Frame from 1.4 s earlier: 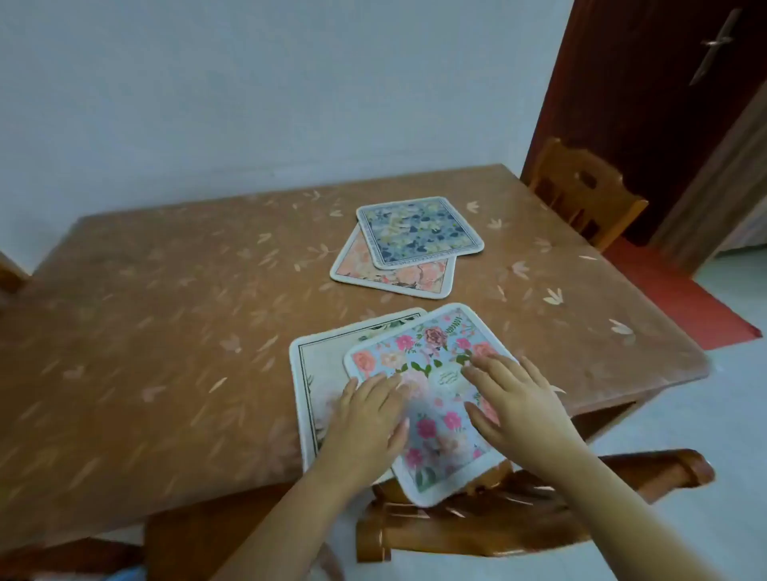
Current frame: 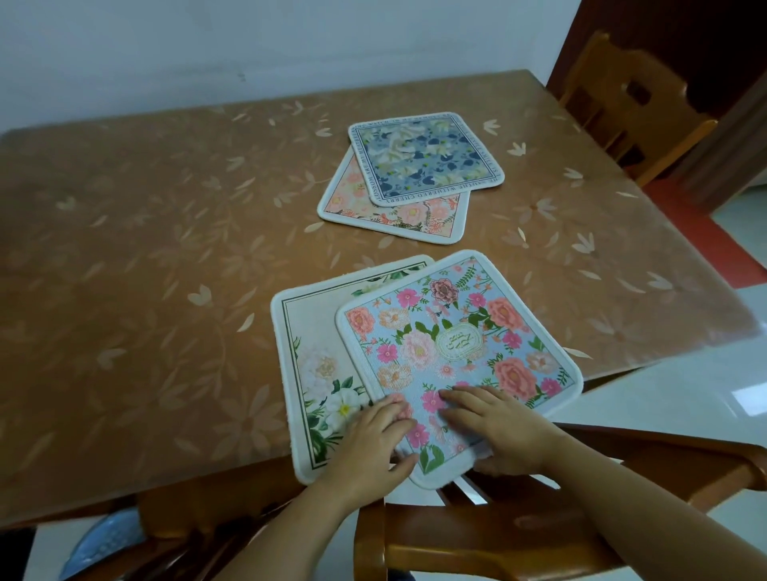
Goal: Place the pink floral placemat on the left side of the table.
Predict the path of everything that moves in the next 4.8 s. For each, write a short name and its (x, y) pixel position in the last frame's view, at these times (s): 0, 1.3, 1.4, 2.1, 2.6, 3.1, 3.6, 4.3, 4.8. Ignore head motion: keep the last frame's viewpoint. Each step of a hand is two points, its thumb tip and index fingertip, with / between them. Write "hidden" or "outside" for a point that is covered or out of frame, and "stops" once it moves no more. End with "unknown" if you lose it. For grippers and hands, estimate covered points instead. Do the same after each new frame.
light blue placemat with pink flowers: (458, 347) (412, 334) (393, 334) (154, 348) (79, 364) (54, 377) (45, 375) outside outside
left hand: (420, 447)/(421, 411) (327, 373)/(335, 361) (308, 375)/(316, 364) (61, 428)/(71, 413) outside/(0, 448) (33, 442)/(41, 433) outside/(6, 430) outside outside
right hand: (459, 460)/(435, 405) (429, 383)/(426, 381) (413, 381)/(411, 380) (178, 397)/(179, 396) (104, 437)/(105, 431) (67, 441)/(73, 433) (106, 441)/(107, 433) (40, 474)/(21, 478) outside

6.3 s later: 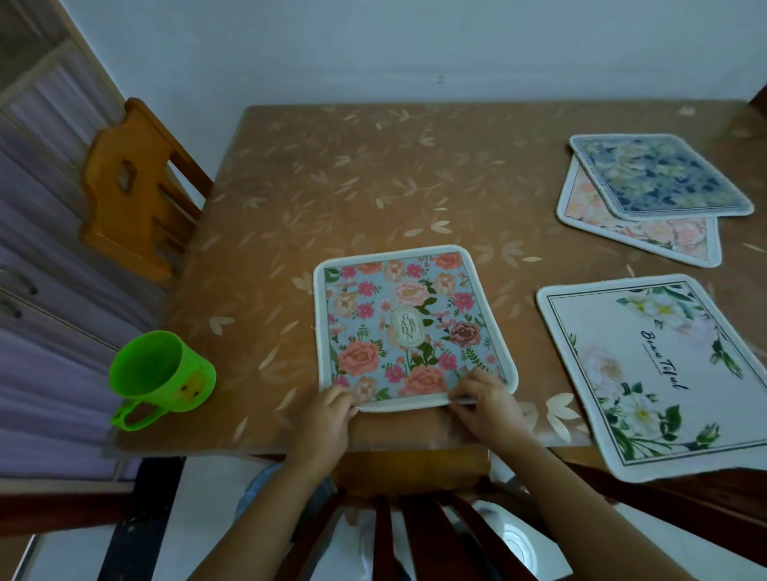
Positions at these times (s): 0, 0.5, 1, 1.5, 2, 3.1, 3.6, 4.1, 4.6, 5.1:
left hand: (349, 405)/(353, 404) (346, 422)/(346, 414) (332, 416)/(334, 416) (344, 422)/(339, 421) (344, 425)/(338, 423) (352, 408)/(353, 381) (389, 360)/(381, 319) (381, 283)/(378, 255) (373, 311)/(362, 279) (384, 371)/(364, 330)
right hand: (452, 404)/(455, 398) (472, 412)/(477, 403) (459, 411)/(463, 406) (469, 414)/(472, 411) (469, 416)/(471, 413) (447, 410)/(456, 378) (405, 366)/(408, 318) (404, 288)/(408, 254) (421, 315)/(433, 278) (420, 369)/(436, 324)

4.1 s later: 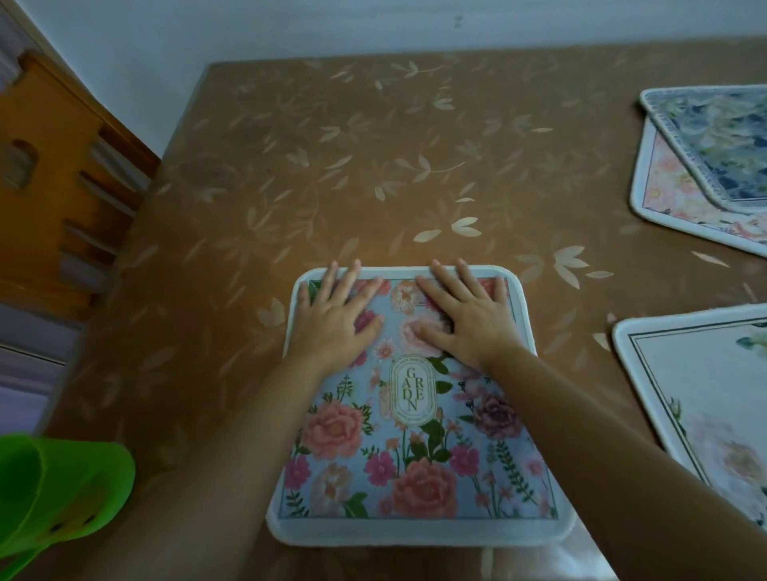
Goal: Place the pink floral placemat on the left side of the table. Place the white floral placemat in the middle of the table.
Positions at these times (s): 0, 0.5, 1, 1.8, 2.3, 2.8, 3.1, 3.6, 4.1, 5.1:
white floral placemat with 'Beautiful' lettering: (719, 413) (719, 413) (719, 413) (719, 413) (719, 413) (719, 413) (719, 413) (719, 413) (760, 428) outside
left hand: (381, 314)/(378, 271) (369, 359)/(354, 311) (386, 466)/(356, 394) (485, 535)/(463, 466) outside outside outside outside outside outside
right hand: (415, 323)/(421, 270) (441, 369)/(457, 310) (442, 471)/(465, 392) (534, 534)/(511, 467) outside outside outside outside outside outside

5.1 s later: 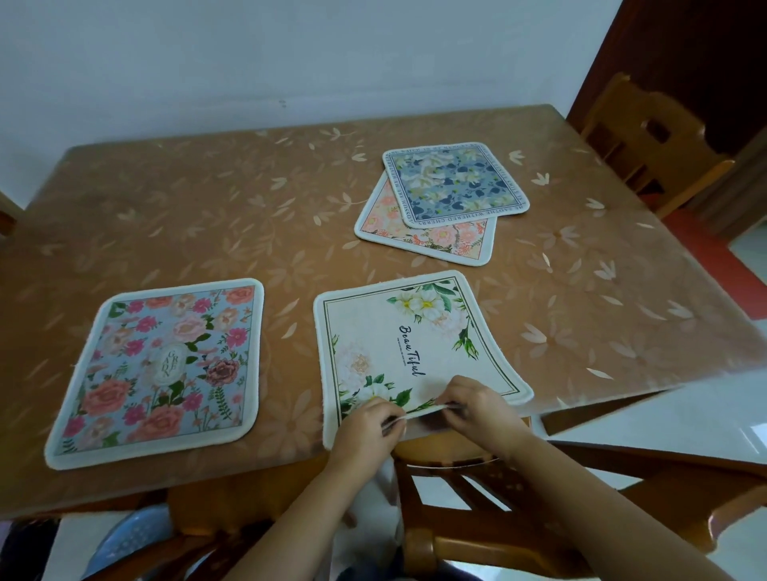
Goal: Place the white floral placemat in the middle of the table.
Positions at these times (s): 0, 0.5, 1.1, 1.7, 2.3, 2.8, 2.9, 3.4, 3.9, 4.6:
white floral placemat with 'Beautiful' lettering: (410, 352) (415, 340) (462, 325) (471, 313) (469, 312) (469, 307) (470, 307) (473, 312) stops
left hand: (400, 415)/(403, 407) (391, 404)/(395, 396) (515, 366)/(516, 364) (522, 376)/(514, 365) (491, 395)/(485, 378) (481, 398)/(480, 385) (477, 396)/(477, 387) (485, 390)/(482, 391) (482, 390)/(476, 391) (480, 390)/(475, 389)
right hand: (446, 408)/(438, 406) (456, 381)/(451, 381) (541, 353)/(534, 347) (563, 338)/(555, 339) (528, 393)/(521, 370) (553, 379)/(548, 370) (555, 379)/(549, 373) (558, 381)/(552, 377) (564, 381)/(560, 376) (565, 381)/(561, 375)

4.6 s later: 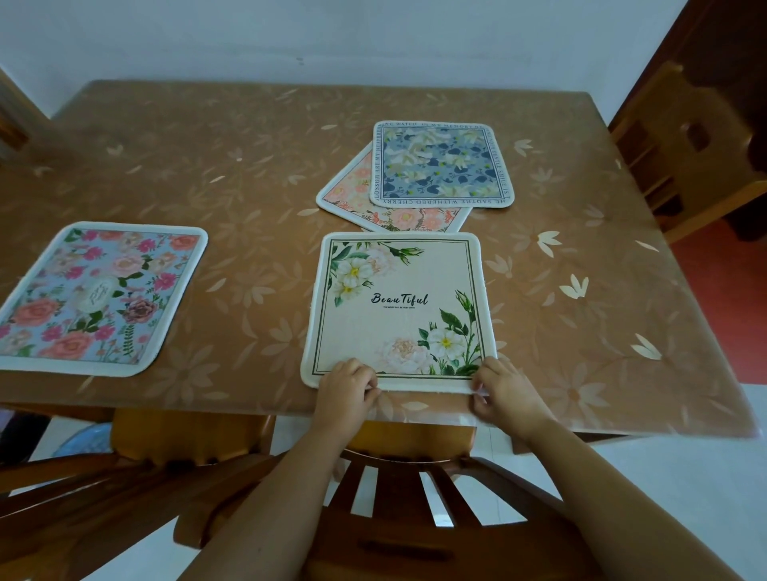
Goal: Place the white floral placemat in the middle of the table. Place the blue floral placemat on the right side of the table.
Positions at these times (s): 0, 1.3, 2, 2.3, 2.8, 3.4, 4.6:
left hand: (379, 384)/(374, 382) (381, 382)/(373, 373) (400, 330)/(392, 300) (402, 279)/(399, 252) (389, 276)/(373, 248) (389, 371)/(384, 340) outside
right hand: (475, 396)/(475, 388) (469, 394)/(473, 386) (410, 327)/(408, 287) (404, 275)/(404, 244) (418, 274)/(435, 246) (410, 373)/(438, 337) outside

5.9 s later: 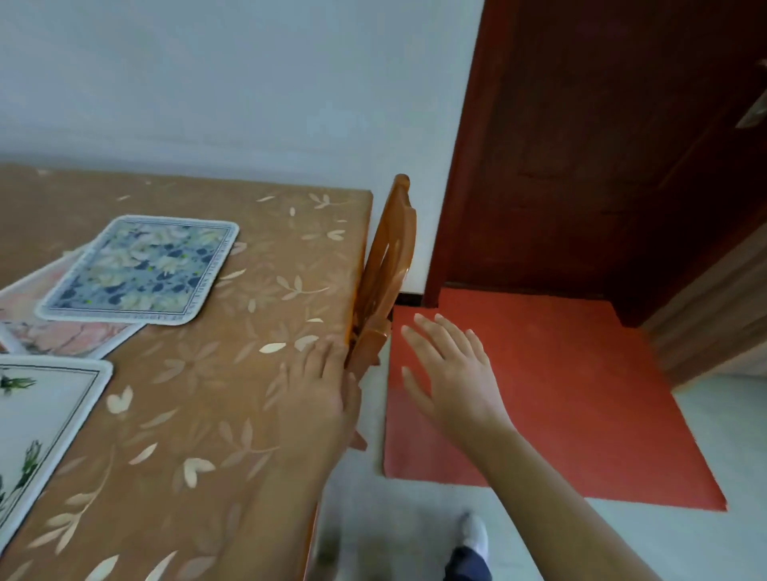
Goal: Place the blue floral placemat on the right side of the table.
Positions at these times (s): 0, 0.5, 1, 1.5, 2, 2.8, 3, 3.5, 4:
blue floral placemat with lettered border: (144, 268) (144, 268) (144, 268) (144, 268) (144, 268) (153, 264) (154, 265) (158, 262) (195, 283)
left hand: (349, 369)/(342, 346) (377, 305)/(357, 300) (315, 304)/(297, 286) (248, 277)/(225, 262) (243, 278)/(217, 269) (222, 291)/(205, 286) (219, 287)/(203, 281) (208, 279)/(205, 276) (250, 302)/(247, 298)
right hand: (406, 368)/(405, 327) (412, 279)/(399, 251) (349, 244)/(332, 224) (278, 233)/(258, 217) (244, 240)/(224, 233) (224, 270)/(206, 266) (223, 270)/(207, 265) (222, 261)/(213, 261) (270, 251)/(267, 251)

